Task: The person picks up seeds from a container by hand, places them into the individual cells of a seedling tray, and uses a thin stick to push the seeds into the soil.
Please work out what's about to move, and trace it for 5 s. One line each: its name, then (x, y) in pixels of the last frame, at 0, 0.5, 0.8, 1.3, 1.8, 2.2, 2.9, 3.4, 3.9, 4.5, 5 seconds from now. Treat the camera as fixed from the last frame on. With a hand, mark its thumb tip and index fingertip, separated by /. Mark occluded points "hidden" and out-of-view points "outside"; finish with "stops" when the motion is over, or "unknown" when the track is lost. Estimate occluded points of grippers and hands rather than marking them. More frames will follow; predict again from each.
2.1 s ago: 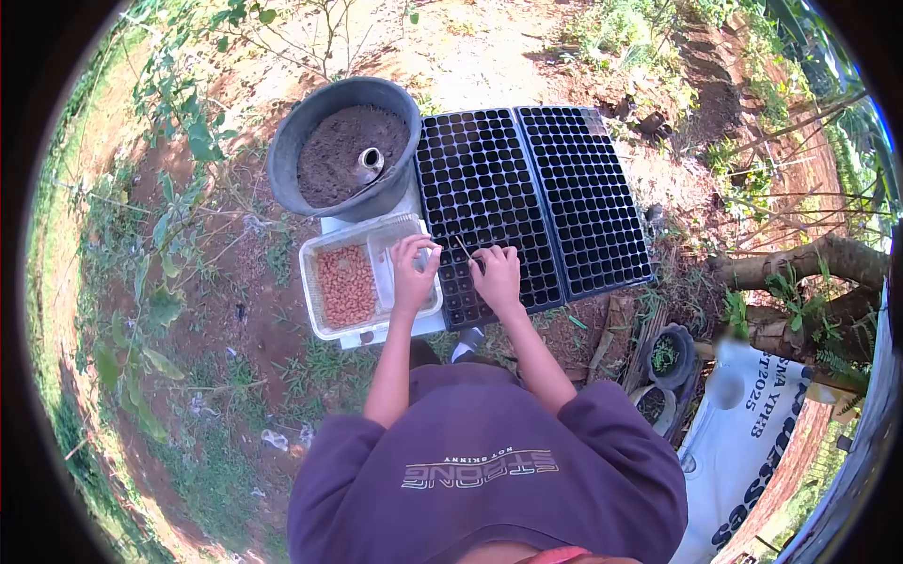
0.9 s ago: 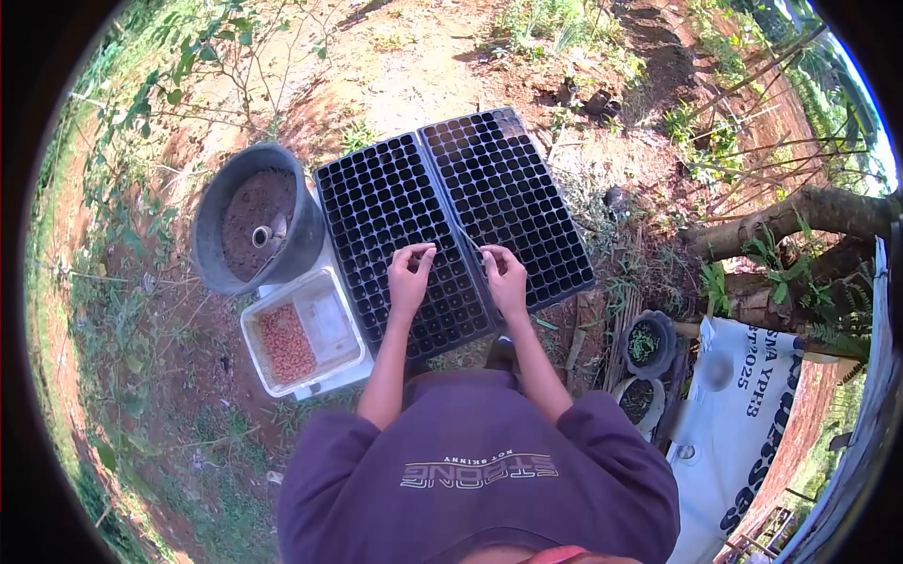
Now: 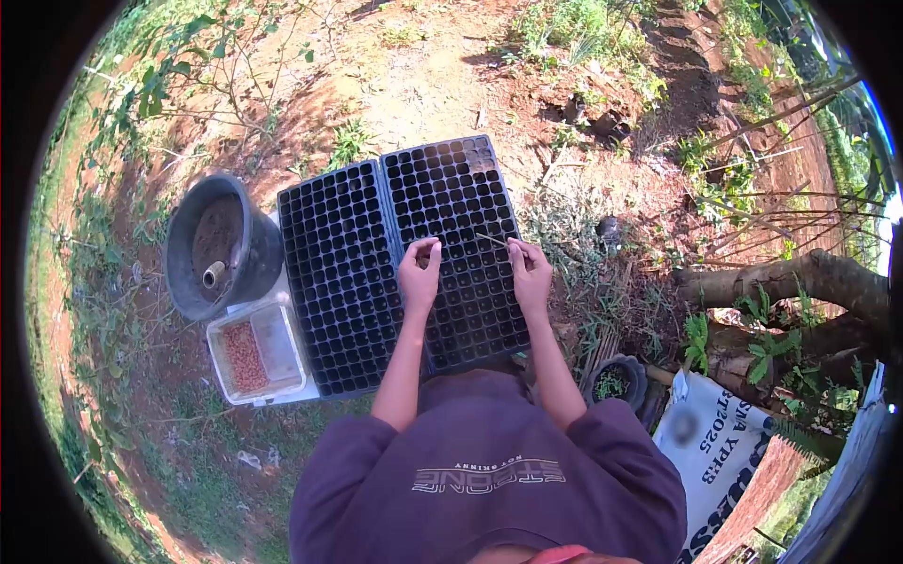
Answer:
thin wooden stick: (494, 240) (510, 201) (513, 181) (489, 152) (483, 152) (484, 154) (481, 153) stops
left hand: (437, 243)/(436, 239) (448, 208)/(447, 206) (450, 191)/(448, 189) (456, 164)/(451, 162) stops
right hand: (512, 245)/(509, 240) (520, 216)/(517, 209) (517, 186)/(517, 179) (501, 159)/(501, 153) (493, 160)/(493, 153) (492, 158)/(492, 152) stops

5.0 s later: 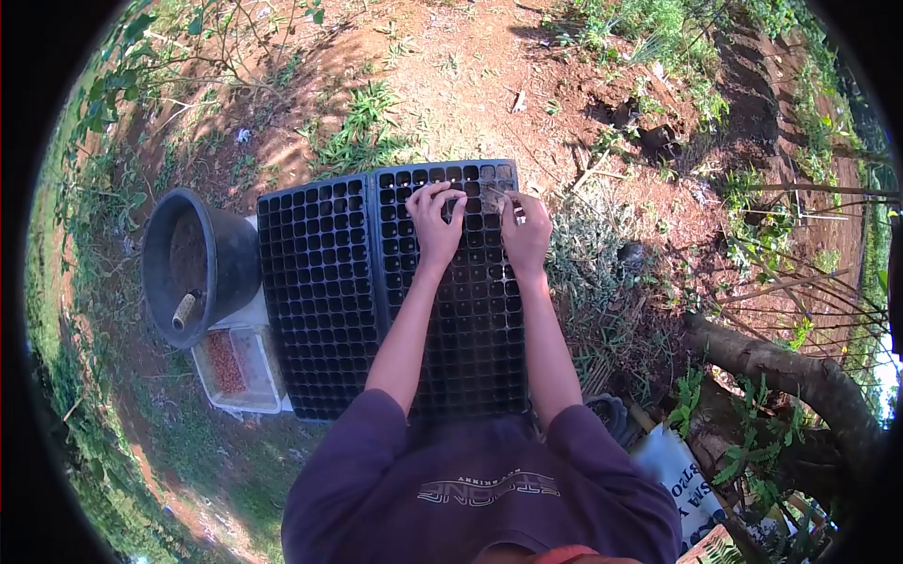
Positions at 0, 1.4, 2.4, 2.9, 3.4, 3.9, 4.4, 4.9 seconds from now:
left hand: (464, 202)/(460, 196) (464, 203)/(462, 197) (466, 203)/(462, 197) (468, 202)/(464, 197) (482, 194)/(476, 190) (473, 192)/(472, 183) (449, 201)/(448, 193) (444, 202)/(443, 195)

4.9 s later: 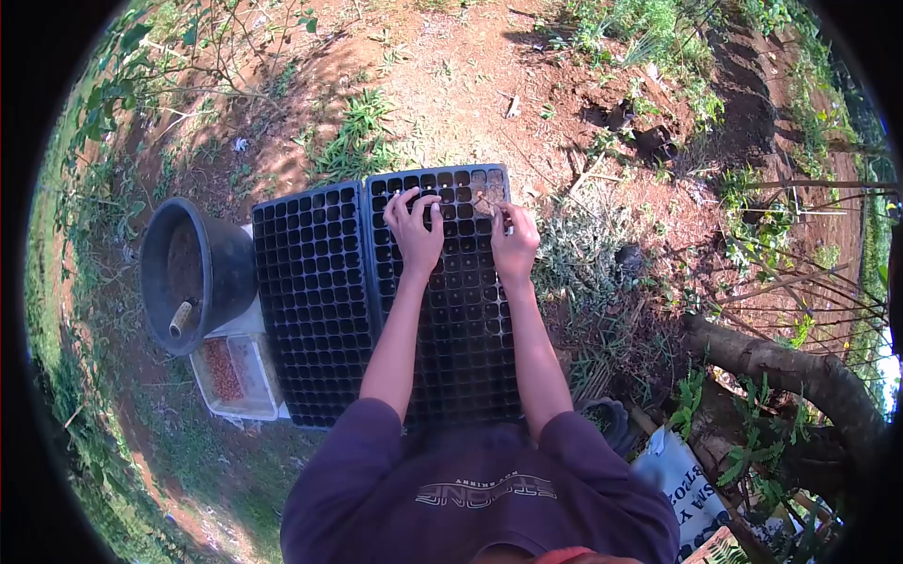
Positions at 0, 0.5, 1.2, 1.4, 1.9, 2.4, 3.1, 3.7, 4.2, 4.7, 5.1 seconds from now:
right hand: (498, 211)/(501, 204) (494, 208)/(497, 202) (508, 213)/(511, 208) (505, 215)/(507, 209) (503, 222)/(507, 213) (492, 235)/(493, 225) (501, 236)/(504, 226) (487, 237)/(488, 227) (489, 234)/(491, 225) (483, 225)/(486, 215) (479, 224)/(482, 214)

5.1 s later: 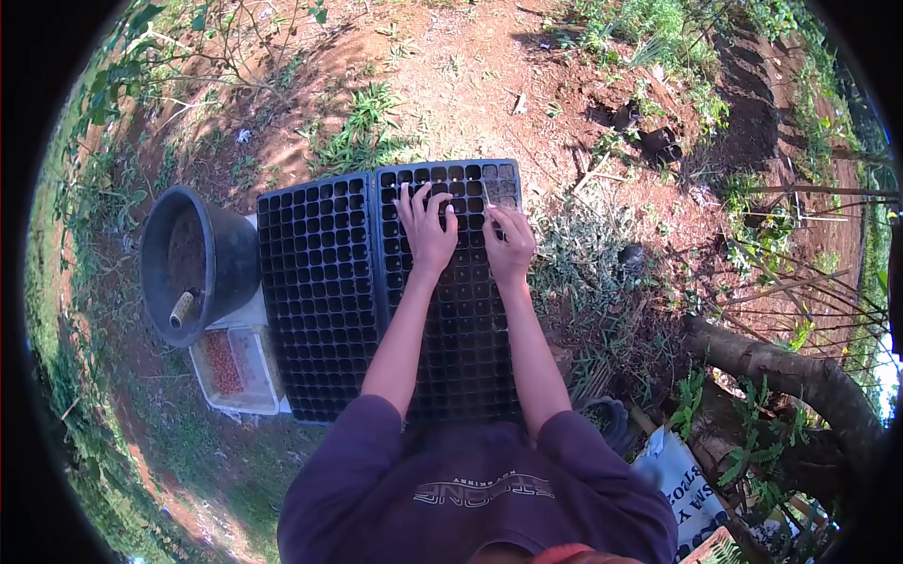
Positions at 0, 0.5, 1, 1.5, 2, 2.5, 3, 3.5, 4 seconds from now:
thin wooden stick: (487, 195) (499, 197) (500, 201) (495, 204) (488, 202) (492, 204) (494, 202) (497, 203) (494, 281)
left hand: (449, 208)/(445, 197) (449, 209)/(446, 199) (453, 209)/(451, 199) (452, 210)/(451, 199) (451, 209)/(449, 199) (448, 208)/(448, 198) (446, 209)/(445, 199) (438, 216)/(436, 207) (441, 290)/(442, 282)
right hand: (491, 218)/(494, 209) (502, 219)/(505, 211) (502, 225)/(505, 216) (498, 228)/(500, 219) (494, 226)/(496, 216) (497, 227)/(499, 218) (497, 227)/(499, 217) (498, 228)/(500, 217) (501, 309)/(504, 298)

